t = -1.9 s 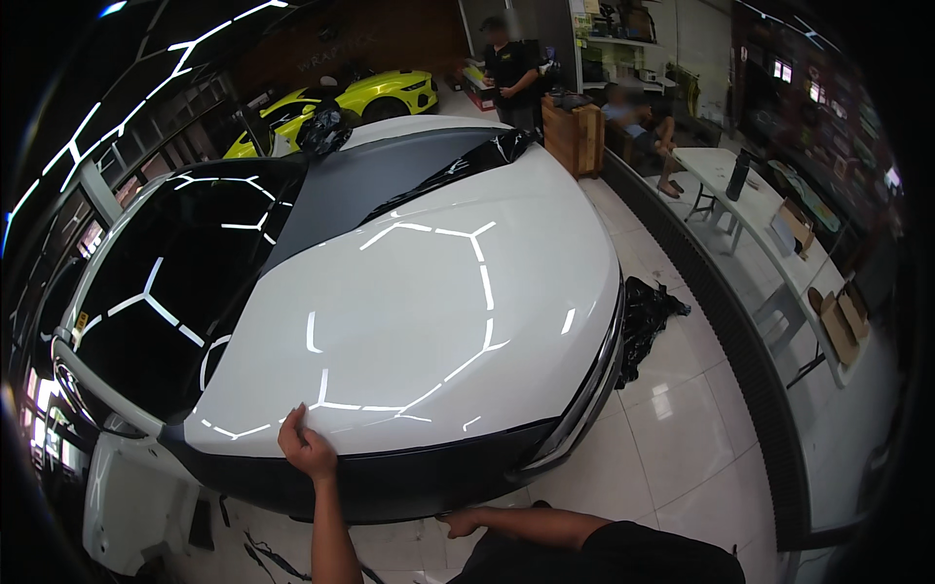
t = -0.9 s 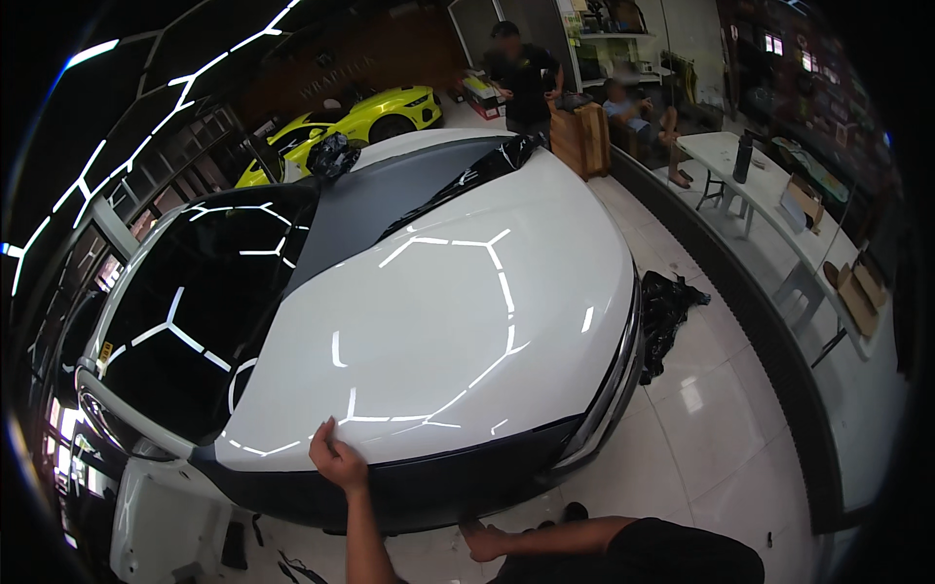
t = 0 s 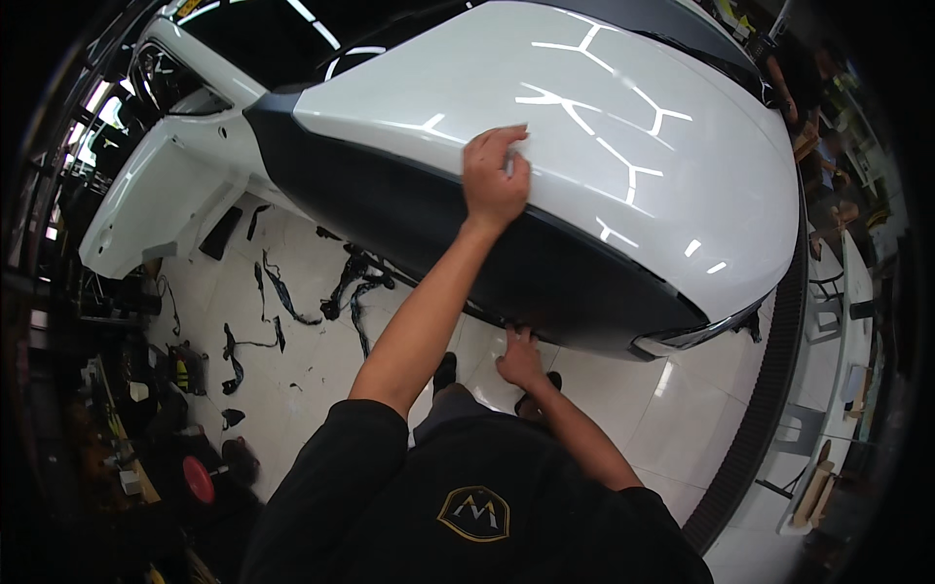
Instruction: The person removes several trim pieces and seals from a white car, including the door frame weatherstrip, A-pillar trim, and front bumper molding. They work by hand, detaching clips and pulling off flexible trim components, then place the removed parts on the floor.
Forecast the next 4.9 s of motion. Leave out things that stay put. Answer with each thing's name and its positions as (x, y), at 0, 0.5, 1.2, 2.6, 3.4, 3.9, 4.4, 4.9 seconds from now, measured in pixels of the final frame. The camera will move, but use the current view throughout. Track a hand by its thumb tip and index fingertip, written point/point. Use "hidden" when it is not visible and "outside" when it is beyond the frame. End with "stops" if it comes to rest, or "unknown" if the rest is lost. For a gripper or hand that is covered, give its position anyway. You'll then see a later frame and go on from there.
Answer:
black curved wheel arch trim: (470, 310) (428, 296) (429, 301) (453, 311) (466, 316) (456, 318) stops
left hand: (518, 156)/(524, 136) (412, 307)/(410, 282) (404, 321)/(407, 289) (385, 321)/(398, 290) stops
right hand: (502, 360)/(512, 324) (517, 349)/(529, 325) (505, 360)/(529, 327) (506, 358)/(537, 337) (508, 352)/(540, 340) (508, 343)/(534, 330) (507, 352)/(534, 336) (514, 349)/(541, 337)

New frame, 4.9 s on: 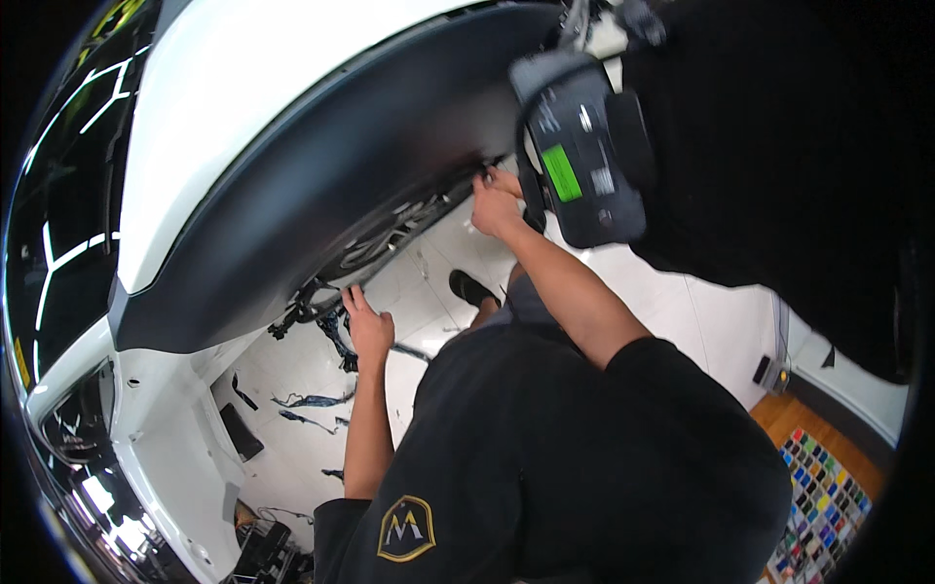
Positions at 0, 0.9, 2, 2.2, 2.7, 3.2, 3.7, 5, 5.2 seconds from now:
black curved wheel arch trim: (409, 238) (408, 242) (393, 256) (383, 267) (404, 245) (413, 249) (426, 258) (465, 298) (464, 298)
left hand: (381, 310)/(355, 282) (385, 315)/(357, 288) (385, 313)/(358, 286) (386, 314)/(357, 288) (386, 311)/(357, 284) (389, 314)/(361, 288) (394, 318)/(369, 298) (414, 344)/(392, 323) (413, 343)/(392, 323)
right hand: (478, 204)/(482, 171) (475, 202)/(477, 174) (438, 230)/(415, 221) (430, 261)/(398, 251) (472, 222)/(465, 185) (479, 232)/(474, 195) (486, 253)/(483, 215) (519, 290)/(519, 258) (523, 274)/(531, 251)

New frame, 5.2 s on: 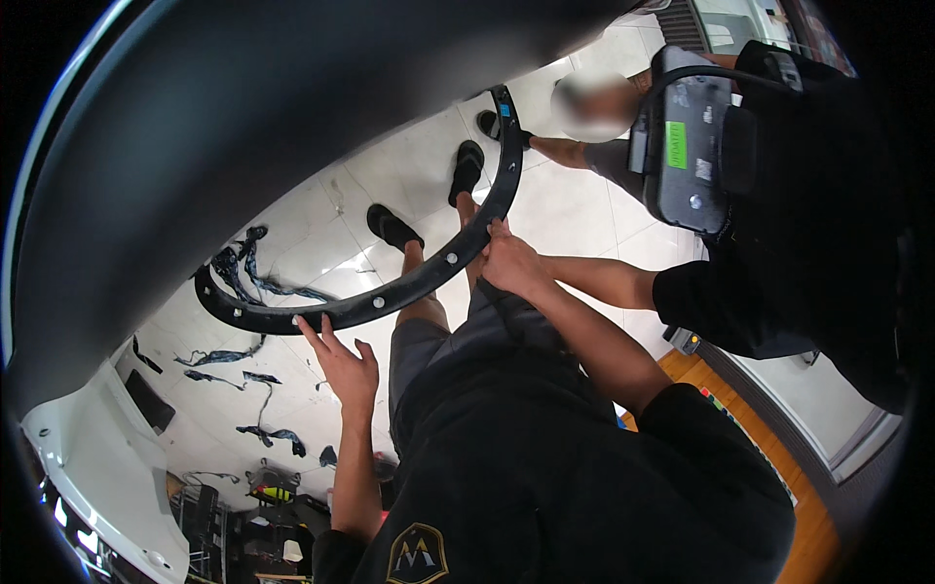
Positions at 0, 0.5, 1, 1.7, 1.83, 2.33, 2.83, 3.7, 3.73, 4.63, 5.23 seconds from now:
black curved wheel arch trim: (416, 283) (418, 285) (411, 285) (362, 203) (353, 228) (346, 261) (340, 273) (307, 178) (290, 164) (208, 156) (299, 206)
left hand: (354, 342)/(324, 318) (354, 342)/(323, 318) (354, 338)/(326, 313) (312, 256)/(294, 259) (312, 269)/(295, 270) (339, 294)/(319, 291) (336, 322)/(333, 313) (227, 270)/(242, 247) (225, 269)/(238, 244) (204, 248)/(203, 221) (199, 256)/(202, 239)
right hand: (489, 254)/(498, 224) (492, 260)/(499, 231) (494, 269)/(496, 241) (512, 215)/(523, 191) (488, 187)/(491, 177) (462, 178)/(455, 182) (491, 211)/(481, 207) (515, 178)/(510, 185) (520, 176)/(515, 185) (551, 143)/(547, 152) (532, 198)/(526, 203)

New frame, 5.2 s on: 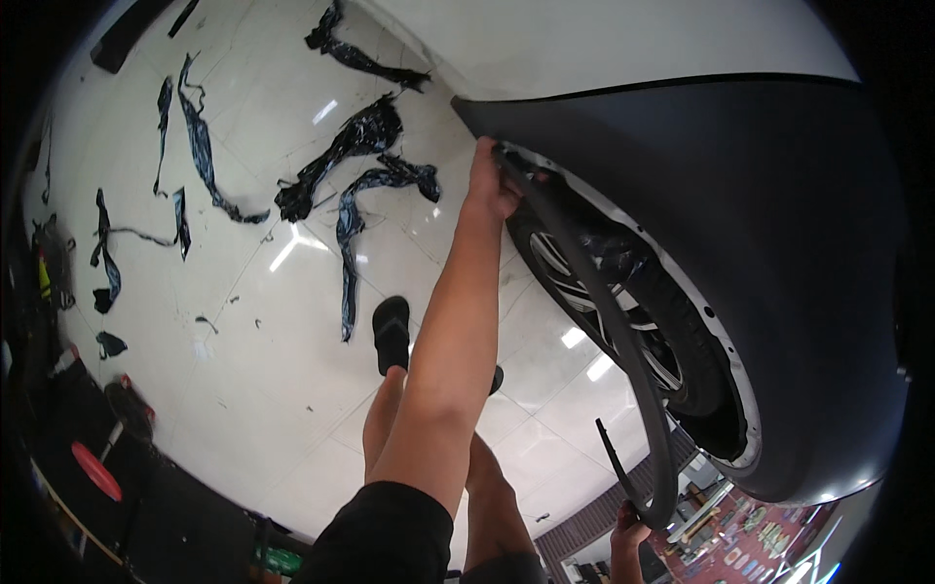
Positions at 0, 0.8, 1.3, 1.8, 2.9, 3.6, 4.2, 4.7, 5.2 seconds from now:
black curved wheel arch trim: (625, 343) (434, 483) (484, 539) outside outside outside (190, 573) (208, 545) (87, 433)
left hand: (494, 133)/(518, 138) (350, 239)/(396, 239) (282, 395)/(345, 376) (451, 518)/(474, 507) outside outside outside/(203, 573) (220, 560)/(226, 556) (79, 437)/(110, 444)
right hand: (655, 504)/(640, 500) (623, 510)/(617, 507) (664, 508)/(657, 504) (688, 563)/(686, 549) outside (556, 555)/(564, 540) (525, 532)/(523, 523) (363, 379)/(370, 360) (105, 242)/(123, 235)

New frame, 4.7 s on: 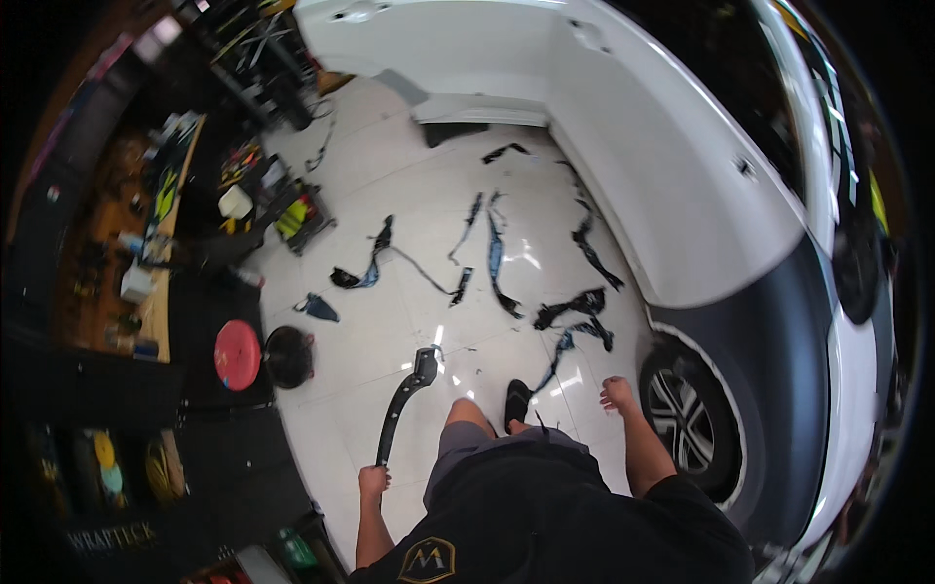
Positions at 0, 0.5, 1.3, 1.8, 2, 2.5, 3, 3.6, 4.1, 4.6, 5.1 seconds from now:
black curved wheel arch trim: (384, 453) (370, 325) (362, 188) (384, 158) (380, 152) (385, 137) (422, 120) (436, 99) (438, 104) (448, 114) (450, 109)
left hand: (382, 467)/(387, 469) (368, 319)/(381, 346) (350, 188)/(356, 215) (371, 156)/(363, 181) (371, 148)/(359, 170) (373, 132)/(360, 145) (407, 111)/(401, 127) (420, 92)/(409, 106) (425, 94)/(409, 104) (433, 102)/(418, 113) (438, 98)/(422, 109)
right hand: (605, 384)/(603, 384) (544, 278)/(544, 282) (564, 33)/(568, 29) (574, 37)/(580, 35) (578, 39)/(584, 39) (580, 30)/(584, 31) (575, 32)/(578, 34) (574, 33)/(579, 34) (540, 45)/(548, 41) (507, 146)/(518, 151) (523, 144)/(534, 149)

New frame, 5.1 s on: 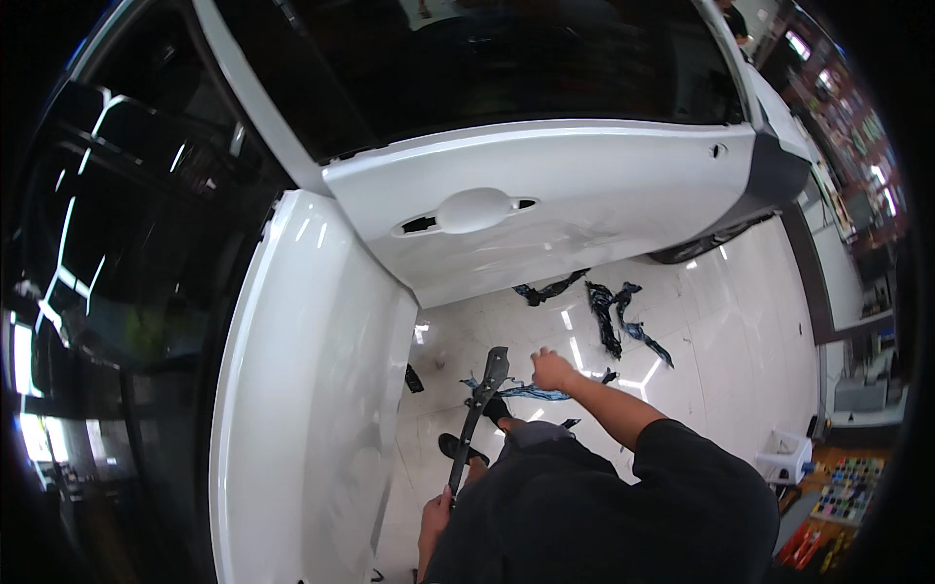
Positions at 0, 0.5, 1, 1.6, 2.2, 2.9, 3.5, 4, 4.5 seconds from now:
black curved wheel arch trim: (457, 470) (475, 497) (459, 573) outside outside outside outside outside outside
left hand: (447, 489)/(454, 506) (470, 513)/(469, 523) (464, 583)/(459, 582) outside outside outside outside outside outside
right hand: (536, 378)/(536, 363) (485, 497)/(473, 492) (506, 535)/(491, 537) outside outside (419, 534)/(419, 522) (410, 511)/(410, 507) outside outside

